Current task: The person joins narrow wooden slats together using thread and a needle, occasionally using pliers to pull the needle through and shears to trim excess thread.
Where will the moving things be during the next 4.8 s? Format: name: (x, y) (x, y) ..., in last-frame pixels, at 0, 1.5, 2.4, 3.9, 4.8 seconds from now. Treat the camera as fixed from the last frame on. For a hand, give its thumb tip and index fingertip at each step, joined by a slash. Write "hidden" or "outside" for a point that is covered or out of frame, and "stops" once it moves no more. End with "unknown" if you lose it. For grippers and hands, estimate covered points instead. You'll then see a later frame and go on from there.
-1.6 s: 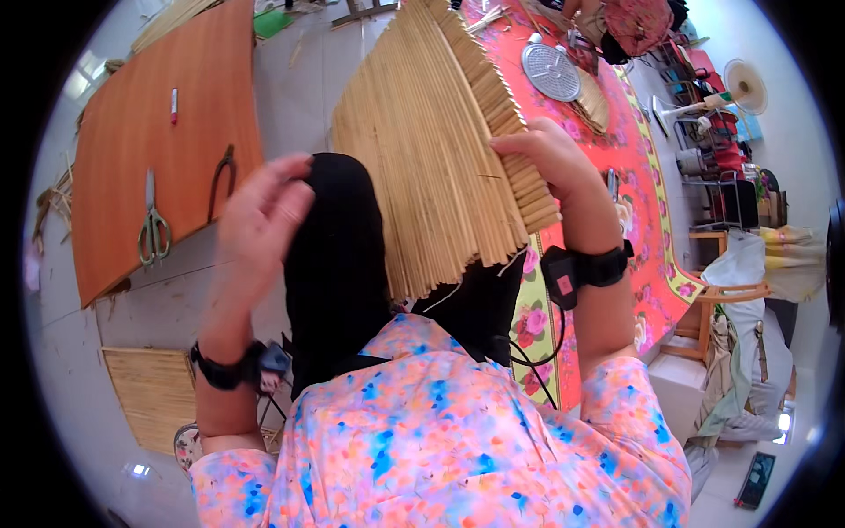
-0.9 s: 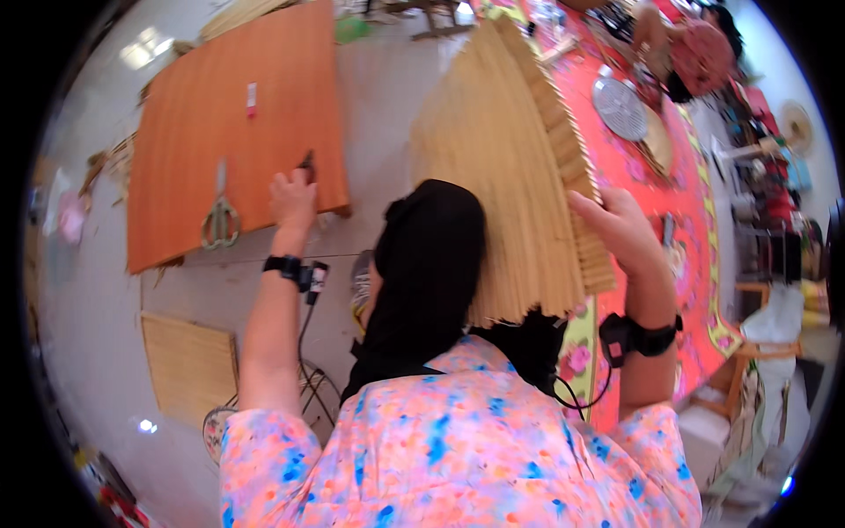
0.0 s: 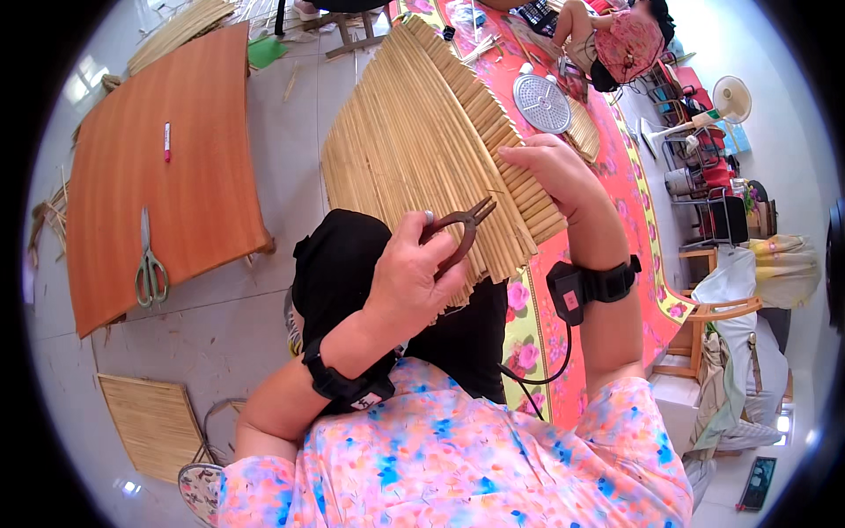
rusty brown pliers: (459, 227) (416, 225) (292, 221) (212, 224) (212, 224)
long threaded needle: (496, 193) (428, 200) (441, 223) (442, 237) (399, 215)
left hand: (462, 263)/(453, 251) (420, 260)/(399, 266) (301, 252)/(285, 247) (426, 238)/(418, 227) (428, 222)/(428, 206)
right hand: (500, 151)/(500, 166) (514, 212)/(522, 214) (485, 225)/(481, 215) (466, 244)/(471, 241) (470, 271)/(481, 248)

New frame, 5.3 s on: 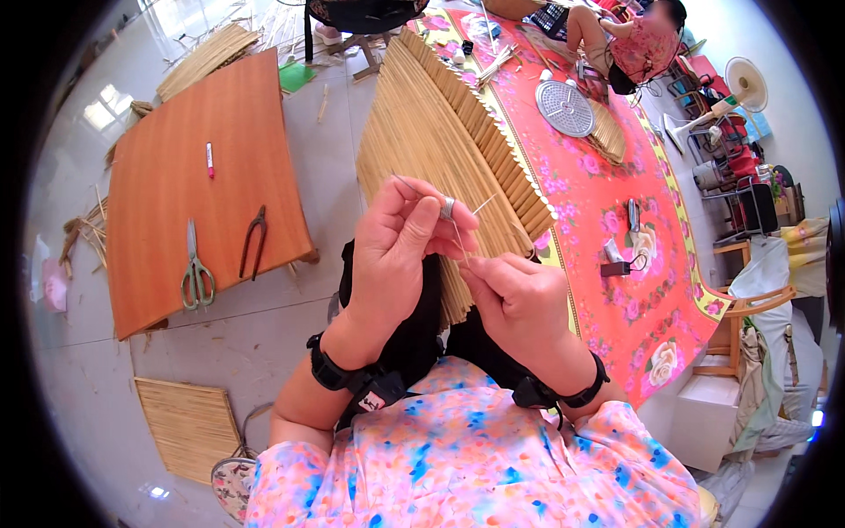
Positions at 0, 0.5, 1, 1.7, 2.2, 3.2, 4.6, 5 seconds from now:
panel of narrow wooden slats: (442, 156) (440, 158) (440, 148) (443, 139) (432, 146) (434, 145) (403, 181) (393, 182)
long threaded needle: (456, 232) (461, 192) (482, 171) (488, 156) (483, 183) (482, 181) hidden hidden
left hand: (431, 197)/(442, 202) (458, 207)/(453, 196) (472, 185)/(476, 193) (463, 167)/(465, 159) (452, 194)/(470, 180) (450, 193)/(469, 180) (381, 221)/(385, 213) (370, 224)/(383, 212)
right hand: (467, 274)/(471, 267) (504, 244)/(536, 211) (516, 217)/(519, 212) (520, 208)/(525, 200) (519, 208)/(523, 205) (518, 206)/(521, 205) (450, 298)/(473, 203) (445, 300)/(466, 206)

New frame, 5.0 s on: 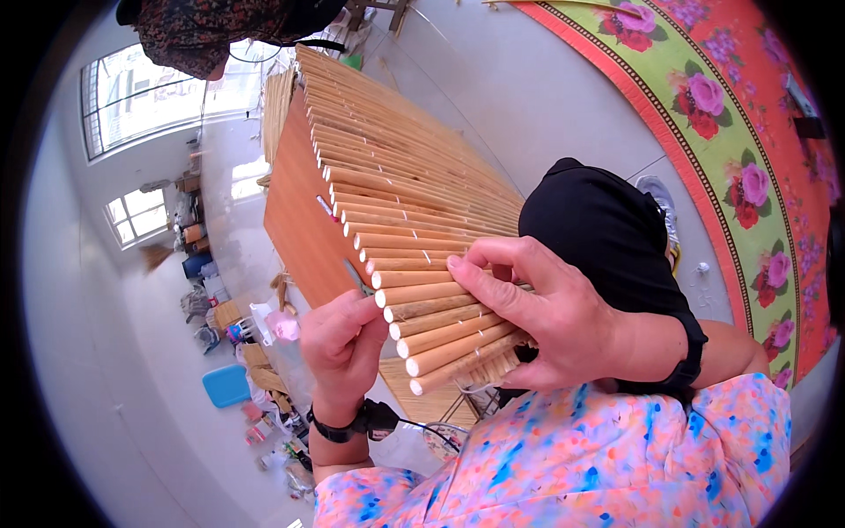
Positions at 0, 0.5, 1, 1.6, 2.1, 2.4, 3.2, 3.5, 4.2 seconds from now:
panel of narrow wooden slats: (416, 214) (412, 216) (412, 218) (411, 218) (411, 219) (396, 210) (446, 87) (477, 140) (529, 152)
long threaded needle: hidden hidden (446, 266) (460, 250) (480, 225) (453, 169) hidden hidden (587, 201)
left hand: (387, 312)/(388, 300) (393, 304)/(394, 296) (402, 305)/(397, 299) (407, 300)/(396, 293) (393, 286)/(351, 252) (293, 190)/(290, 161) (350, 144)/(367, 148) (437, 161)/(418, 162) (608, 291)/(581, 207)
right hand: (496, 360)/(456, 266) (500, 356)/(455, 266) (492, 353)/(451, 265) (477, 343)/(447, 259) (495, 307)/(456, 243) (489, 254)/(439, 200) (520, 111)/(539, 98) (551, 83)/(561, 97) (609, 141)/(615, 124)

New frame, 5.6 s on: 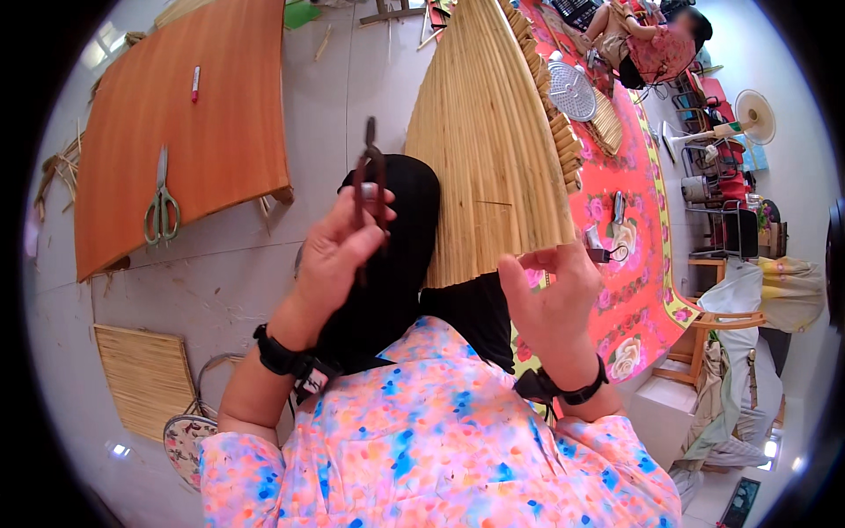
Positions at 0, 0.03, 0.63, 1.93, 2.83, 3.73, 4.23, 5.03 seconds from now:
panel of narrow wooden slats: (488, 158) (489, 158) (503, 141) (499, 134) (490, 125) stops
rusty brown pliers: (368, 181) (380, 189) (476, 224) (489, 223) (454, 242) (253, 150) stops
long threaded needle: (494, 202) (493, 201) (533, 190) (526, 203) (496, 216) (470, 248) (482, 246) (478, 195)
left hand: (372, 225)/(387, 209) (385, 237)/(399, 222) (464, 272)/(447, 273) (463, 268)/(461, 262) (431, 294)/(413, 289) (260, 167)/(247, 159) (372, 176)/(374, 144) (475, 213)/(468, 203)
right hand: (505, 253)/(542, 206) (501, 249)/(539, 207) (545, 207)/(554, 206) (526, 215)/(548, 198) (509, 218)/(510, 211) (512, 242)/(519, 247) (515, 242)/(523, 241) (544, 244)/(606, 215)

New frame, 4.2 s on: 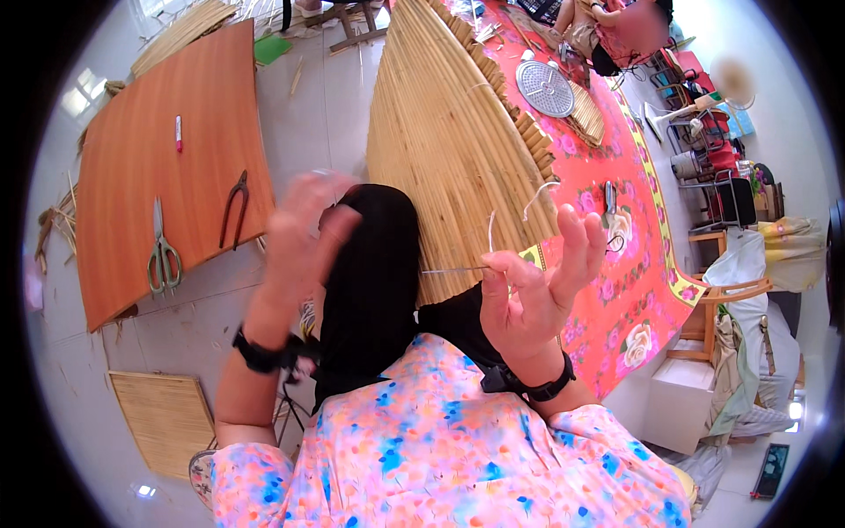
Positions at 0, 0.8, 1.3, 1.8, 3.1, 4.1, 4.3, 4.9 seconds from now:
panel of narrow wooden slats: (456, 158) (456, 158) (448, 136) (448, 130) (446, 150) (448, 151) (446, 150) (437, 135)
long threaded needle: (456, 269) (446, 220) (475, 150) (529, 167) (489, 150) (521, 115) (497, 99) (494, 116)
left hand: (348, 213)/(345, 181) (445, 238)/(436, 230) (466, 182)/(472, 174) (481, 178)/(491, 176) (468, 156)/(475, 150) (483, 133)/(485, 128) (468, 132)/(475, 127) (458, 152)/(465, 146)
right hand: (486, 261)/(495, 258) (516, 258)/(575, 219) (490, 225)/(501, 212) (499, 222)/(507, 221) (491, 221)/(509, 200) (473, 226)/(493, 204) (469, 226)/(485, 209) (511, 211)/(518, 207)

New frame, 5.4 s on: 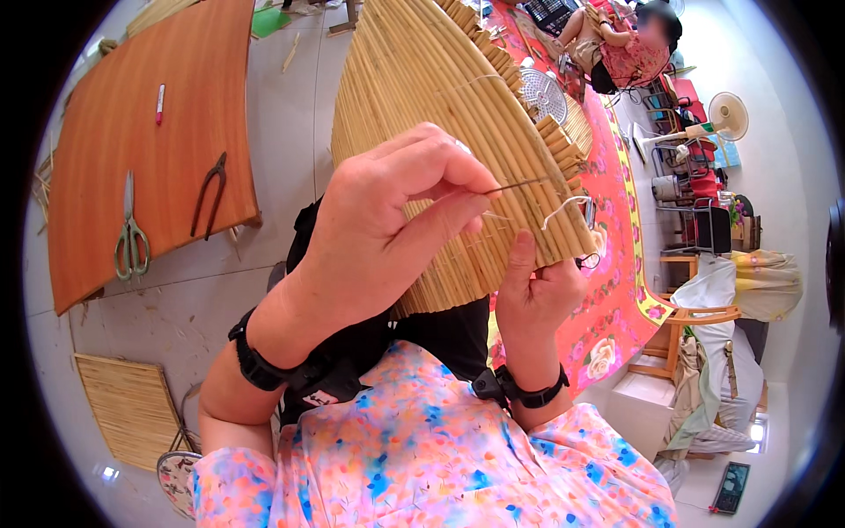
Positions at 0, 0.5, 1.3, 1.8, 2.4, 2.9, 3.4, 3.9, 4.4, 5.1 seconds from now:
panel of narrow wooden slats: (449, 132) (446, 146) (448, 143) (446, 145) (444, 169) (455, 171) (464, 174) (462, 173) (466, 166) (465, 159)
long threaded needle: (515, 185) (485, 223) (488, 223) (487, 226) (408, 257) hidden hidden hidden hidden hidden
left hand: (473, 194)/(482, 186) (426, 237)/(445, 219) (431, 230)/(452, 218) (431, 239)/(453, 221) (378, 264)/(394, 255) (356, 267)/(373, 255) (339, 271)/(358, 260) (374, 260)/(380, 257) (396, 247)/(405, 253) (401, 245)/(428, 233)
right hand: (515, 231)/(521, 227) (512, 231)/(519, 224) (511, 232)/(518, 225) (501, 240)/(504, 231) (428, 296)/(479, 237) (442, 323)/(473, 240) (470, 327)/(478, 248) (460, 323)/(470, 245) (456, 314)/(474, 243) (446, 306)/(469, 238)

